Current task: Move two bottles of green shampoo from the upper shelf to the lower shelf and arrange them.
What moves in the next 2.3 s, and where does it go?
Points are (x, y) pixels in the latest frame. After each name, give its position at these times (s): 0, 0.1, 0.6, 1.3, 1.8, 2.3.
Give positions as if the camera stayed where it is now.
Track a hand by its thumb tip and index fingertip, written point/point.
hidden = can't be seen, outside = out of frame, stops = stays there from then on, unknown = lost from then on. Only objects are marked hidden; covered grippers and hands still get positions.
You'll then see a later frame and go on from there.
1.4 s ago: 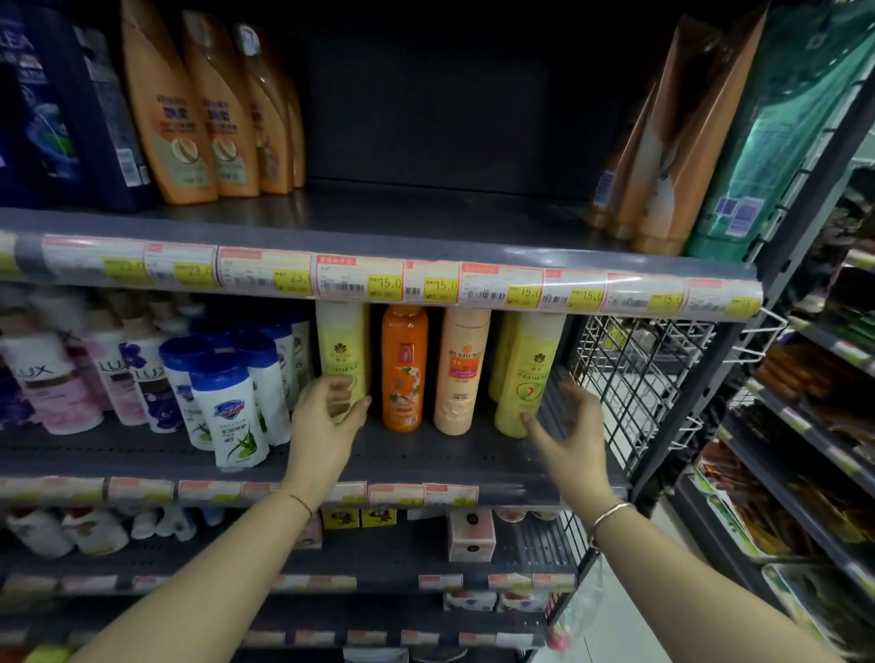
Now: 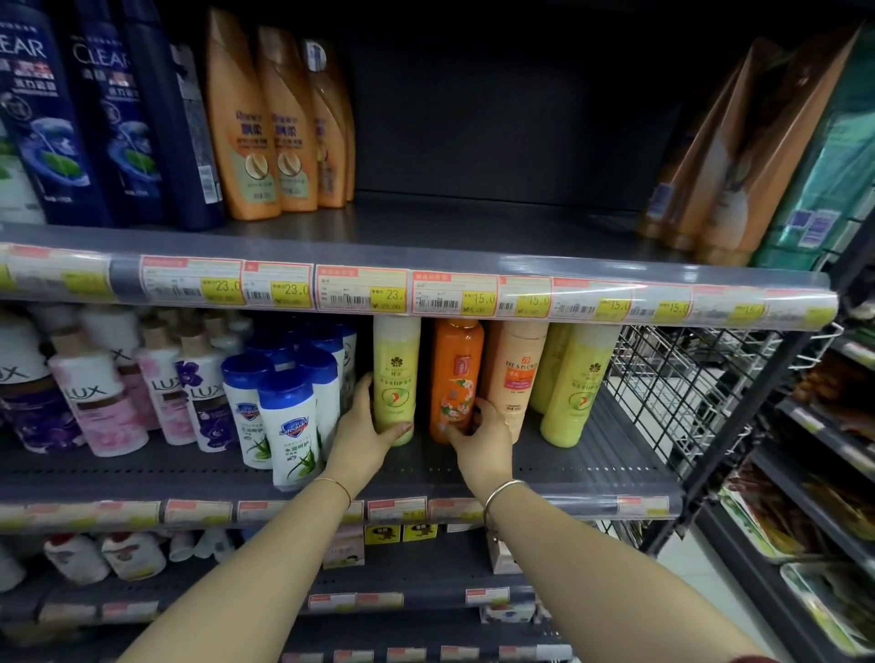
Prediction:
left hand: (409, 425)/(373, 371) (413, 429)/(371, 370) (532, 436)/(500, 386) (520, 426)/(492, 389) (521, 426)/(489, 387) (524, 432)/(488, 393)
right hand: (442, 425)/(465, 398) (447, 427)/(469, 400) (569, 419)/(608, 388) (557, 424)/(574, 388) (556, 422)/(575, 385) (565, 421)/(585, 384)

